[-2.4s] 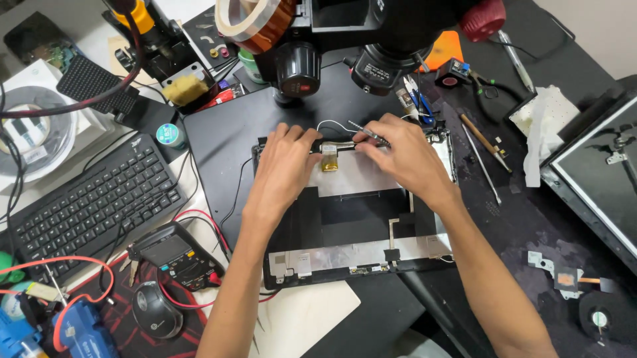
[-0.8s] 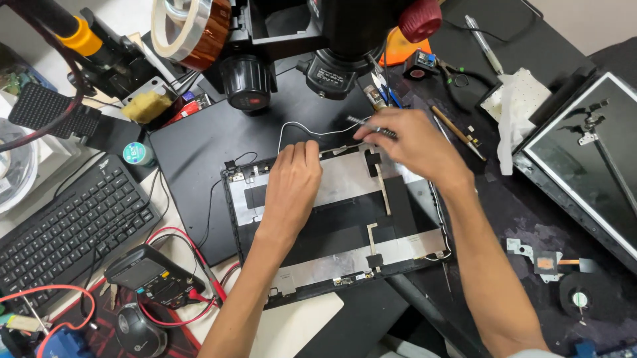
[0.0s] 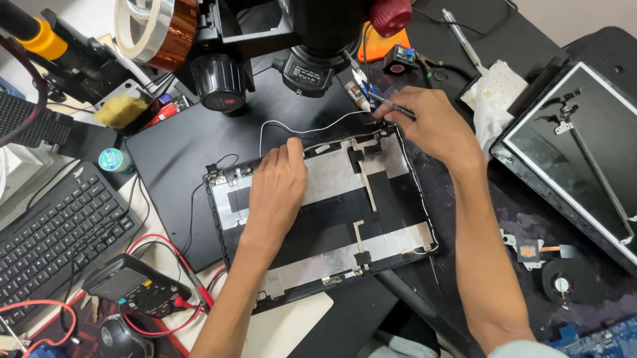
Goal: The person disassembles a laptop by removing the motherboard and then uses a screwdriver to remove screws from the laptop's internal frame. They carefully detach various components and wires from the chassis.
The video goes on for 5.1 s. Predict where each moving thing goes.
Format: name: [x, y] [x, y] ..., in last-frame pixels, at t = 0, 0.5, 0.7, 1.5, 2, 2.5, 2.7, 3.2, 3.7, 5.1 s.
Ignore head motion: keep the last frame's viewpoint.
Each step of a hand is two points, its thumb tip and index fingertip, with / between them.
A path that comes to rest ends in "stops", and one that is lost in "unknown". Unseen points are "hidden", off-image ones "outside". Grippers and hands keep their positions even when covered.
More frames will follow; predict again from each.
slim metal hand tool: [393, 105] [393, 112] [392, 110] [394, 113] [396, 111] [398, 113] [394, 115] [387, 118] [433, 121] hidden
grey display ribbon cable with gold connector: [350, 138] [349, 138] [350, 138] [353, 133] [352, 124] [353, 132] [351, 136] [359, 127] [400, 135] [508, 181]
left hand: [293, 163]/[294, 157] [297, 161]/[294, 160] [298, 161]/[295, 156] [295, 171]/[297, 163] [296, 173]/[298, 161] [290, 170]/[294, 162] [284, 170]/[291, 155] [299, 157]/[289, 135] [342, 217]/[331, 200] [439, 285]/[448, 269]
right hand: [386, 116]/[379, 111] [389, 132]/[380, 116] [388, 128]/[383, 117] [389, 119]/[388, 112] [391, 119]/[392, 110] [393, 126]/[390, 109] [383, 130]/[379, 111] [372, 131]/[371, 125] [412, 137]/[407, 130] [515, 198]/[510, 167]

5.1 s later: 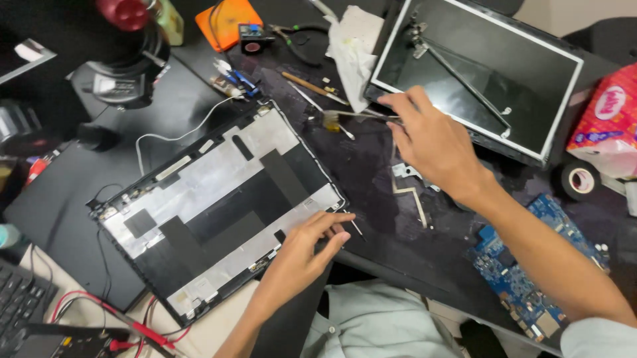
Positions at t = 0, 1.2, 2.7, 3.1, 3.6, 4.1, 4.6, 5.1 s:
black laptop lid with silver foil lining: [221, 210] [223, 215] [214, 279] [196, 269] [201, 269] [217, 277] [244, 244] [243, 186]
slim metal hand tool: hidden [332, 143] [238, 123] [234, 137] [255, 150] [208, 111] [270, 103] [299, 111]
grey display ribbon cable with gold connector: [388, 119] [408, 110] stops
thin white antenna wire: [197, 127] [197, 127] [197, 127] [312, 185] [341, 180] [363, 179] [221, 59] [221, 59]
left hand: [349, 239]/[355, 221] [100, 253]/[85, 238] [179, 185]/[194, 149] [158, 179]/[166, 150] [162, 180]/[171, 151] [196, 174]/[190, 167] [153, 192]/[145, 188] [129, 227]/[123, 227]
right hand: [396, 134]/[383, 106] [319, 160]/[325, 145] [231, 150]/[233, 140] [233, 164]/[238, 147] [243, 163]/[250, 162] [211, 130]/[183, 109] [259, 129]/[255, 106] [290, 123]/[293, 108]

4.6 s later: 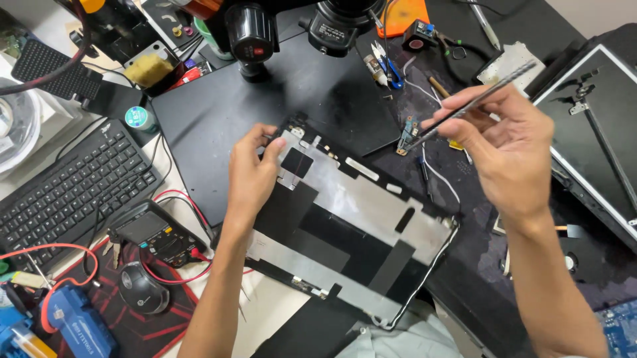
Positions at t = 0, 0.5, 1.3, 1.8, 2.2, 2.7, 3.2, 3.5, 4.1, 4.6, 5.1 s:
black laptop lid with silver foil lining: [343, 221] [354, 167] [338, 157] [328, 161] stops
slim metal hand tool: [472, 103] [484, 120] [275, 131] [268, 131] [267, 128] [270, 126] [265, 132] [263, 129] [261, 130] [261, 136] [271, 123]
left hand: [283, 142]/[276, 135] [242, 164]/[237, 161] [236, 161]/[209, 152] [237, 164]/[212, 150] [240, 164]/[215, 149] [240, 163]/[214, 149] [240, 163]/[215, 149] [240, 164]/[214, 149] [240, 163]/[216, 157] [238, 164]/[219, 158] [219, 164]/[218, 148]
right hand: [444, 123]/[452, 101] [470, 128]/[475, 116] [268, 134]/[274, 128] [261, 134]/[266, 127] [258, 130]/[263, 124] [263, 129]/[268, 125] [259, 134]/[262, 131] [258, 128]/[262, 126] [255, 131]/[261, 128] [254, 139]/[259, 134] [264, 124]/[270, 118]

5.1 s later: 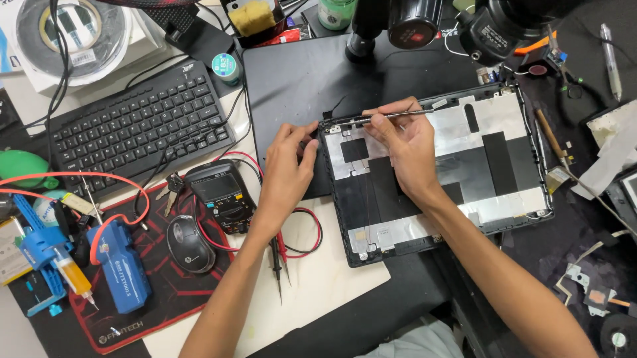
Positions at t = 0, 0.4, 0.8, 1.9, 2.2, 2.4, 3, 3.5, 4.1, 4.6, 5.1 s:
slim metal hand tool: [385, 116] [383, 126] [375, 128] [380, 129] [386, 120] [391, 116] [392, 136] [386, 138] [383, 139] [386, 124] [389, 125]
thin black antenna wire: [340, 101] [340, 101] [340, 101] [343, 133] [343, 129] [343, 127] [345, 130] [350, 137] [349, 132] [354, 114] [354, 117]
left hand: [313, 141]/[316, 124] [314, 149]/[319, 113] [313, 148]/[324, 113] [331, 169]/[333, 157] [334, 170]/[332, 155] [341, 163]/[338, 146] [335, 152]/[333, 148] [332, 150]/[332, 145] [334, 152]/[334, 146] [329, 152]/[336, 141] [329, 155]/[335, 147]
right hand: [379, 115]/[385, 111] [376, 127]/[381, 121] [369, 127]/[373, 122] [380, 125]/[387, 121] [382, 120]/[389, 115] [385, 115]/[392, 113] [387, 136]/[392, 131] [380, 139]/[384, 134] [377, 138]/[381, 134] [381, 124]/[388, 120] [384, 124]/[393, 120]

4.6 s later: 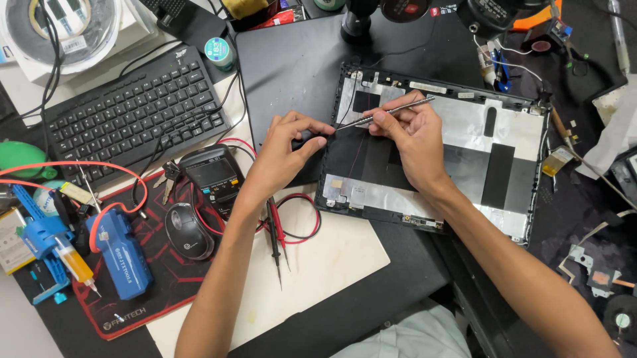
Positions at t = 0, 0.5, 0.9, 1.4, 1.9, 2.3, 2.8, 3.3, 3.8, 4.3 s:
slim metal hand tool: [384, 113] [387, 115] [383, 135] [374, 132] [379, 126] [382, 117] [372, 124] [374, 123] [384, 109] [381, 115]
thin black antenna wire: [350, 104] [350, 108] [330, 90] [338, 86] [352, 89] [351, 73] [338, 79] [358, 69] [358, 64] [342, 99]
left hand: [325, 144]/[333, 132] [326, 147]/[332, 139] [326, 140]/[325, 137] [326, 137]/[324, 131] [325, 148]/[326, 145] [325, 137]/[329, 129] [321, 135]/[320, 130] [315, 135]/[323, 134] [305, 125]/[318, 113] [313, 140]/[312, 135]
right hand: [379, 114]/[386, 110] [382, 113]/[391, 110] [375, 137]/[383, 130] [366, 134]/[372, 127] [372, 126]/[380, 122] [375, 117]/[384, 113] [362, 126]/[372, 118] [366, 125]/[374, 119] [376, 108]/[385, 105] [371, 118]/[381, 111]

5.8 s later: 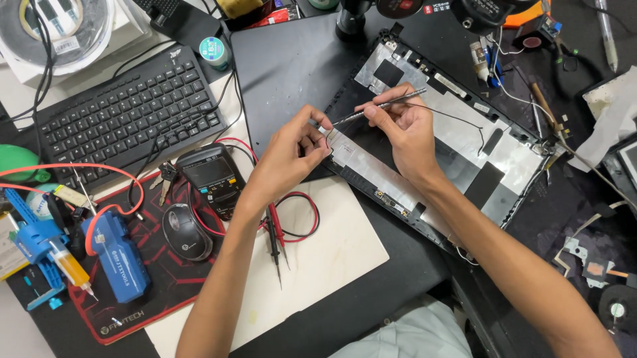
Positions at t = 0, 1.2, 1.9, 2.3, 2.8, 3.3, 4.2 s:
black laptop lid with silver foil lining: [435, 146] [435, 146] [435, 146] [435, 146] [428, 168] [408, 171] [413, 210]
slim metal hand tool: [379, 106] [548, 131] [482, 166] [514, 152] [630, 74] [478, 116] [540, 228]
thin black antenna wire: [423, 106] [429, 115] [429, 120] [446, 91] [503, 52] [430, 89] [472, 138]
left hand: [328, 152]/[327, 130] [340, 162]/[334, 133] [361, 218]/[355, 217] [389, 231]/[382, 230] [390, 224]/[399, 231] [371, 224]/[362, 211] [364, 207]/[372, 190]
right hand: [369, 109]/[377, 102] [520, 145]/[507, 140] [469, 180]/[477, 163] [513, 158]/[520, 138] [587, 70]/[551, 65] [462, 120]/[459, 96] [525, 237]/[505, 229]

